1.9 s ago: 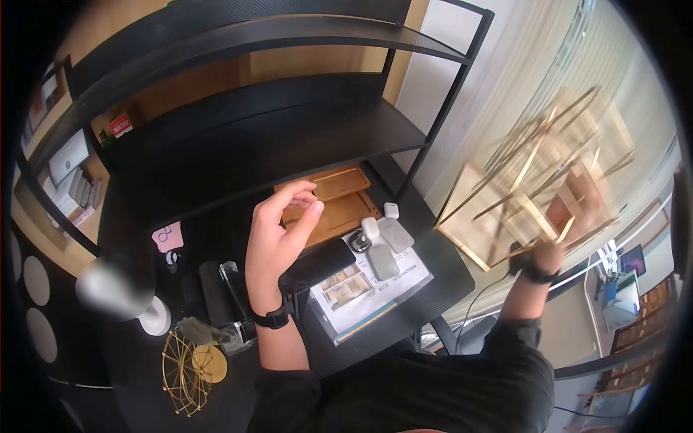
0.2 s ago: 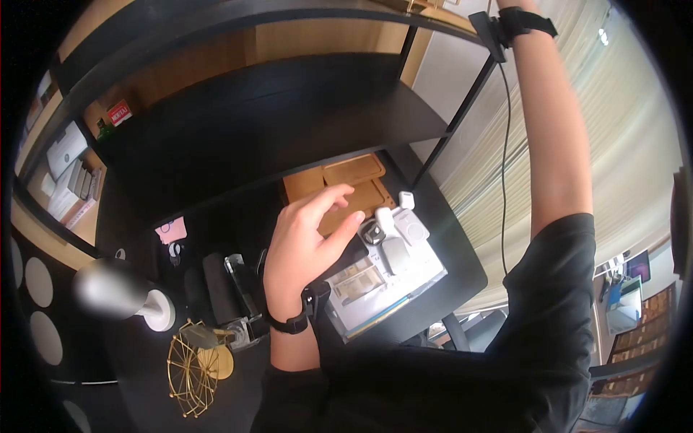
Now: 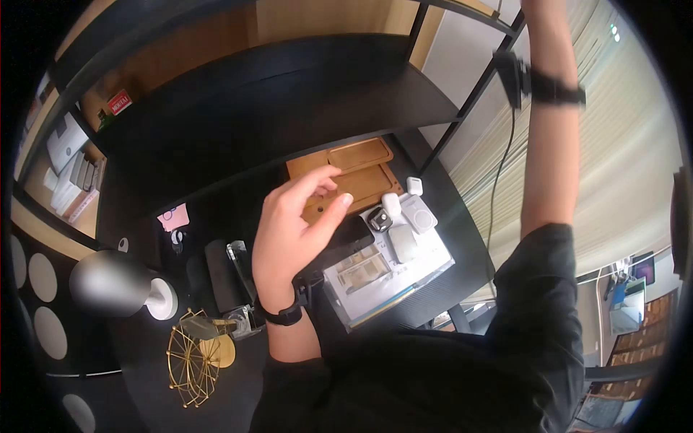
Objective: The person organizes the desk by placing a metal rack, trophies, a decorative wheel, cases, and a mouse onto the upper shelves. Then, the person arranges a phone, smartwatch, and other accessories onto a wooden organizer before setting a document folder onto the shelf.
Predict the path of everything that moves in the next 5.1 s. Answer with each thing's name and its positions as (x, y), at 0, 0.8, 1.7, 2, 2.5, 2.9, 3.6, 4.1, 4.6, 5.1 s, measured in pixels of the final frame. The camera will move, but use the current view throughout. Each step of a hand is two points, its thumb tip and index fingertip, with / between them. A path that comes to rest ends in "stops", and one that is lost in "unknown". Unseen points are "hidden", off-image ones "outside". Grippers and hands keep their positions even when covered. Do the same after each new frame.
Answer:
clear crystal trophy: (241, 276) (241, 276) (241, 276) (241, 276) (241, 276) (241, 276) (245, 282) (258, 274) (272, 277) (277, 303)
left hand: (339, 197)/(333, 171) (327, 196)/(322, 176) (218, 317)/(170, 319) (224, 315)/(199, 312) (227, 318)/(207, 317) (231, 320)/(207, 315) (232, 322)/(210, 316) (233, 321)/(207, 311) (234, 321)/(206, 311) (232, 322)/(211, 316)

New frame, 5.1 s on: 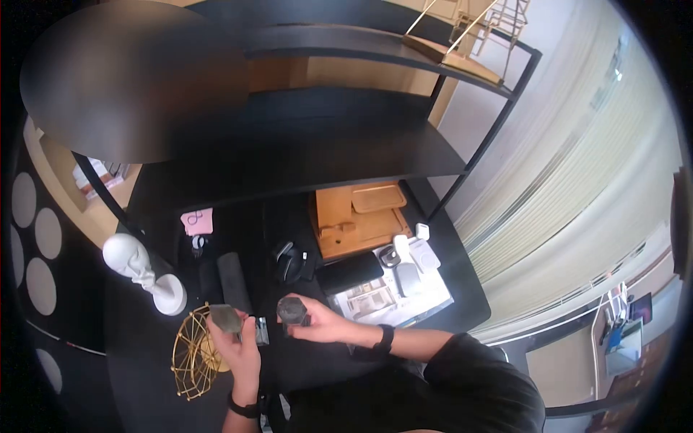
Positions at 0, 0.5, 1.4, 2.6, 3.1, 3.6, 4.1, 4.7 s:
clear crystal trophy: (291, 314) (295, 300) outside (378, 21) stops
clear crystal trophy: (235, 323) (234, 318) (238, 318) (228, 327) (225, 326) outside outside (247, 33)
left hand: (250, 319)/(230, 310) (250, 320)/(230, 310) (250, 321)/(228, 308) (254, 322)/(235, 313) (258, 315)/(248, 312) outside outside outside
right hand: (288, 331)/(278, 314) (278, 309)/(283, 301) outside (462, 196)/(455, 191) (445, 207)/(443, 206) (447, 215)/(444, 213) (443, 213)/(441, 212) (432, 213)/(431, 210)

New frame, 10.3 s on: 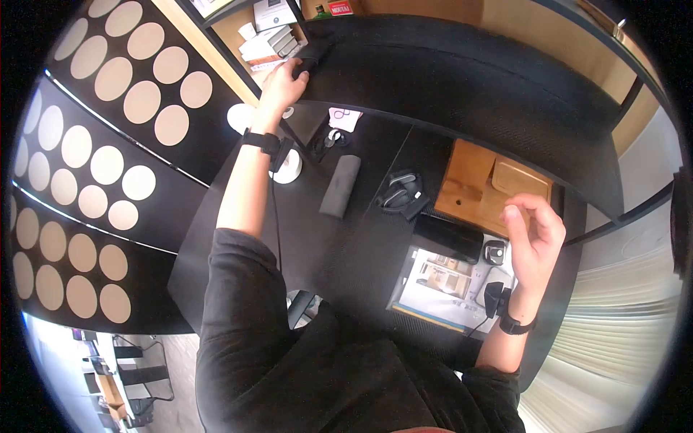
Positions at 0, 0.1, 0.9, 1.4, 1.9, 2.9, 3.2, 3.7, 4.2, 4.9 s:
gray glasses case: (341, 186) (341, 186) (345, 179) (351, 164) (348, 56) (339, 64) stops
black computer mouse: (404, 193) (404, 193) (404, 193) (404, 193) (404, 193) (411, 195) (412, 194) (426, 206) (395, 56) (382, 68)
left hand: (306, 75)/(298, 60) (305, 74)/(296, 56) (344, 204)/(334, 172) (317, 176)/(336, 149) (345, 73)/(342, 45) (409, 219)/(415, 190) (411, 220)/(415, 191) (415, 235)/(426, 207) (405, 74)/(398, 54) (436, 155)/(440, 140)

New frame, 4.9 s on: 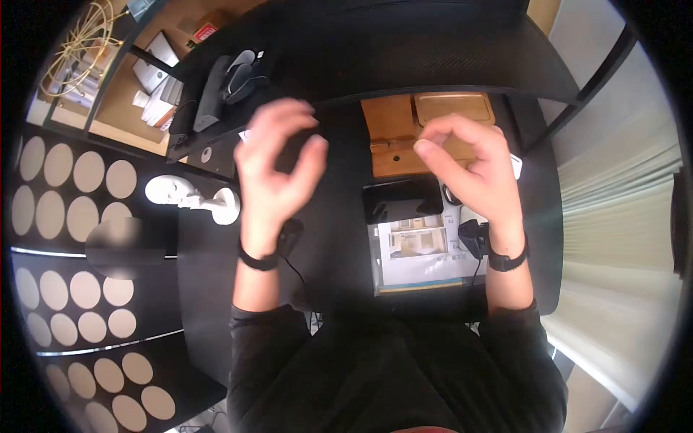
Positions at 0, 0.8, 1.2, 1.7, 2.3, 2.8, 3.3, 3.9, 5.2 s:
black smartphone: (403, 200) (396, 199) (399, 201) (398, 171) (388, 106) stops
black smartwatch: (450, 195) (450, 195) (450, 195) (450, 195) hidden hidden hidden (456, 199) (431, 109)
left hand: (317, 139)/(312, 121) (360, 184)/(357, 158) (367, 193)/(366, 167) (382, 181)/(379, 177) (386, 120)/(373, 130) (379, 117)/(362, 116) (378, 123)/(360, 119) (431, 227)/(431, 202) (393, 181)/(384, 180)
right hand: (418, 150)/(424, 142) (418, 215)/(416, 182) (420, 217)/(419, 183) (417, 164)/(433, 151) (391, 116)/(405, 118) (394, 118)/(410, 117) (406, 122)/(422, 122) (461, 208)/(470, 179) (428, 119)/(437, 99)

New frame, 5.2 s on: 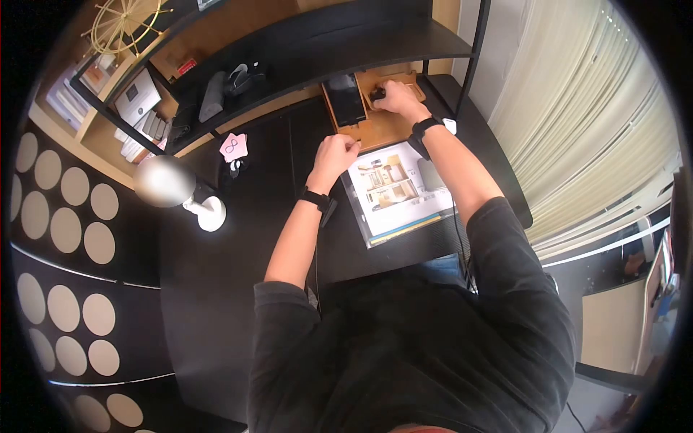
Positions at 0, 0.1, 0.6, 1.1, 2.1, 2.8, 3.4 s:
small white square charger: (450, 126) (450, 126) hidden hidden (407, 98) (395, 94) (395, 94)
white earbuds case: (425, 141) (425, 141) (425, 141) (425, 141) (425, 141) (425, 141) (417, 106)
left hand: (360, 146)/(353, 149) (354, 148)/(343, 149) (353, 153)/(344, 146) (347, 153)/(338, 144) (375, 208)/(370, 193) (372, 216)/(370, 192) (369, 225)/(372, 189)
right hand: (377, 103)/(381, 91) (375, 104)/(378, 92) (412, 93)/(422, 92) (414, 100)/(424, 97) (412, 105)/(410, 91) (406, 112)/(408, 97) (416, 117)/(420, 101)

